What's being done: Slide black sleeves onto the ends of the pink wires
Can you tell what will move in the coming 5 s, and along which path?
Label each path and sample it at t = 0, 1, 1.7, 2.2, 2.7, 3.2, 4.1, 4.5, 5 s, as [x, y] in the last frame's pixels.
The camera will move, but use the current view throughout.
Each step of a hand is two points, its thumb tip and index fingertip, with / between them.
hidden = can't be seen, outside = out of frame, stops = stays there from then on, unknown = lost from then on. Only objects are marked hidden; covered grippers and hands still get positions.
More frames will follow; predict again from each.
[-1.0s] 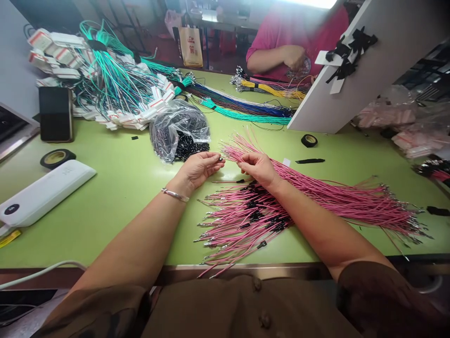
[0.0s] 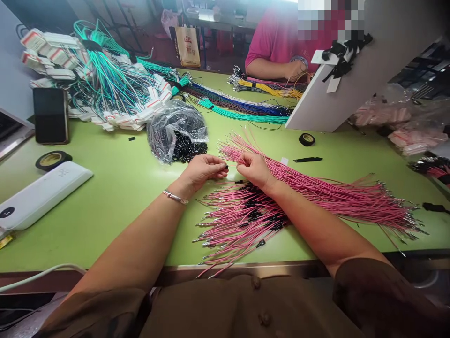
black sleeve: [225, 168] hidden hidden [245, 175] [245, 175] [245, 175] hidden hidden hidden
pink wire: [233, 166] [236, 179] [232, 176] [232, 176] [232, 176] hidden hidden hidden hidden
black sleeve: hidden hidden hidden [221, 159] [226, 164] [236, 166] hidden hidden hidden
pink wire: hidden hidden [231, 164] [237, 161] [236, 164] [240, 165] [241, 182] hidden hidden
left hand: [230, 166]/[226, 165] [230, 178]/[232, 175] [196, 156]/[200, 156] [225, 162]/[225, 159] [230, 167]/[231, 162] [240, 169]/[233, 166] [235, 186]/[237, 192] [214, 163]/[213, 167] [200, 159]/[204, 159]
right hand: [239, 167]/[245, 168] [238, 177]/[242, 179] [236, 169]/[240, 171] [243, 163]/[249, 164] [242, 165]/[250, 166] [238, 159]/[242, 166] [238, 164]/[235, 165] [236, 168]/[237, 165] [236, 167]/[240, 168]

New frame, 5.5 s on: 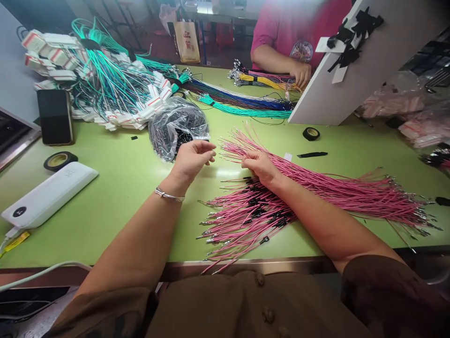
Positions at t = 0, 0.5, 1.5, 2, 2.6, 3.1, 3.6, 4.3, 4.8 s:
black sleeve: [214, 150] [221, 157] [229, 167] [239, 164] hidden hidden hidden hidden hidden
left hand: [214, 151]/[213, 146] [222, 159]/[221, 153] [233, 164]/[227, 156] [240, 165]/[236, 157] [236, 164]/[233, 156] [207, 155]/[205, 158] [202, 159]/[208, 160] [224, 156]/[222, 155] [223, 158]/[221, 156]

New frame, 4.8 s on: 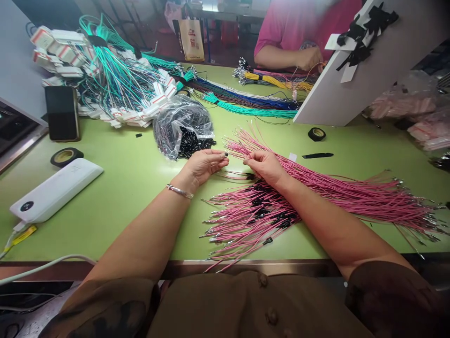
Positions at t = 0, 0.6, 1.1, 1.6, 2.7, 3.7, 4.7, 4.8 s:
black sleeve: [226, 154] [237, 168] [236, 163] hidden hidden hidden hidden hidden
pink wire: [238, 158] [242, 168] [242, 163] [240, 163] hidden hidden hidden hidden
black sleeve: hidden hidden hidden hidden hidden [226, 157] [249, 178] [250, 177]
pink wire: hidden hidden hidden hidden [239, 158] [236, 161] [251, 179] [253, 178]
left hand: [227, 157]/[225, 155] [240, 169]/[237, 166] [241, 166]/[237, 165] [239, 164]/[240, 157] [209, 152]/[213, 154] [232, 158]/[230, 158] [239, 178]/[250, 180] [235, 177]/[249, 179]
right hand: [243, 160]/[249, 166] [240, 162]/[245, 170] [240, 162]/[246, 169] [241, 159]/[239, 162] [240, 162]/[245, 162] [240, 164]/[243, 169] [245, 153]/[246, 157] [245, 155]/[247, 157]

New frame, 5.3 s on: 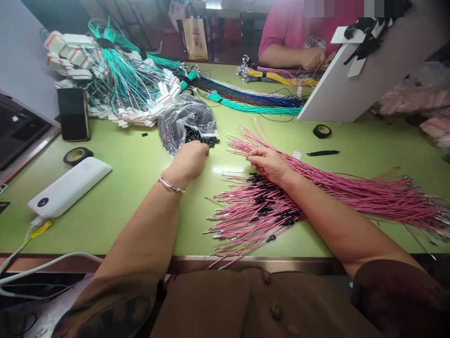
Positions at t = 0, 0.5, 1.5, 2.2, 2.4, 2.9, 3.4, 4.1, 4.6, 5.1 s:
black sleeve: hidden [223, 149] [244, 166] hidden hidden hidden hidden hidden hidden hidden
pink wire: [242, 156] [240, 157] [248, 165] [241, 165] [243, 171] hidden hidden hidden hidden hidden
black sleeve: hidden hidden hidden hidden hidden hidden [209, 149] [234, 156] [240, 164] [244, 165]
pink wire: hidden hidden hidden hidden hidden [241, 156] [243, 154] [242, 157] [243, 164] [247, 166]
left hand: [202, 156]/[207, 155] [223, 147]/[222, 147] [248, 168]/[245, 165] [244, 162]/[237, 159] [239, 171]/[237, 167] [202, 160]/[203, 158] [209, 153]/[212, 153] [239, 155]/[235, 155] [242, 167]/[241, 164] [247, 164]/[241, 164]
right hand: [245, 159]/[250, 159] [244, 161]/[249, 163] [246, 152]/[248, 164] [240, 167]/[242, 171] [247, 172]/[249, 174] [244, 158]/[246, 162] [244, 156]/[250, 159] [245, 164]/[245, 168] [242, 166]/[245, 172] [246, 168]/[248, 174]

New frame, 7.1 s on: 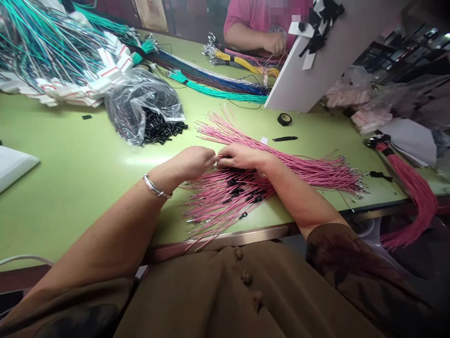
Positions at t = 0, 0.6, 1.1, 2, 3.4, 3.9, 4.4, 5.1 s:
bunch of sleeved pink wires: [217, 161] [216, 160] [229, 164] [230, 169] hidden hidden hidden hidden
black sleeve: hidden hidden hidden hidden [186, 124] [197, 137] [200, 137] [211, 143]
pink wire: hidden hidden hidden hidden [210, 135] [208, 138] [210, 140] [217, 144]
left hand: [216, 158]/[210, 165] [212, 163]/[207, 169] [215, 168]/[209, 175] [217, 173]/[213, 182] [186, 127]/[188, 129] [200, 130]/[196, 134] [206, 130]/[199, 136] [211, 143]/[207, 143]
right hand: [217, 165]/[221, 167] [219, 162]/[222, 167] [240, 164]/[236, 161] [220, 144]/[218, 145] [216, 140]/[217, 142] [216, 142]/[219, 143] [216, 143]/[218, 144] [212, 136]/[212, 142]

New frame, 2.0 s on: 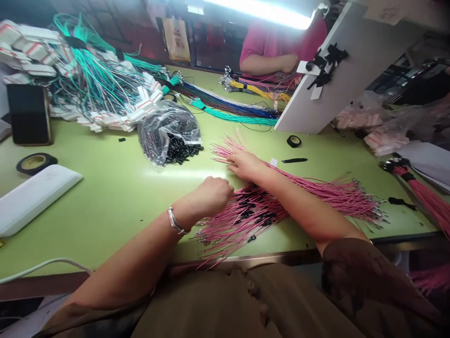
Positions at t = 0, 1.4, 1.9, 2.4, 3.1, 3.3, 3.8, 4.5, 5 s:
black sleeve: hidden [203, 148] [211, 160] [215, 160] [224, 165] [225, 165] hidden hidden hidden
pink wire: hidden [223, 157] [222, 160] [223, 162] [229, 166] [221, 166] hidden hidden hidden
black sleeve: hidden hidden hidden hidden hidden hidden hidden [191, 164] [200, 156]
left hand: [228, 195]/[224, 202] [202, 151]/[204, 152] [215, 154]/[211, 157] [221, 155]/[214, 158] [224, 166]/[220, 165] [222, 164]/[218, 168] [199, 161]/[198, 165] [191, 169]/[195, 169] [203, 161]/[204, 157]
right hand: [232, 165]/[230, 166] [229, 162]/[229, 164] [229, 164]/[231, 165] [228, 164]/[230, 166] [225, 159]/[224, 164] [225, 170]/[224, 171] [223, 160]/[225, 161] [227, 162]/[228, 163] [226, 164]/[224, 166]

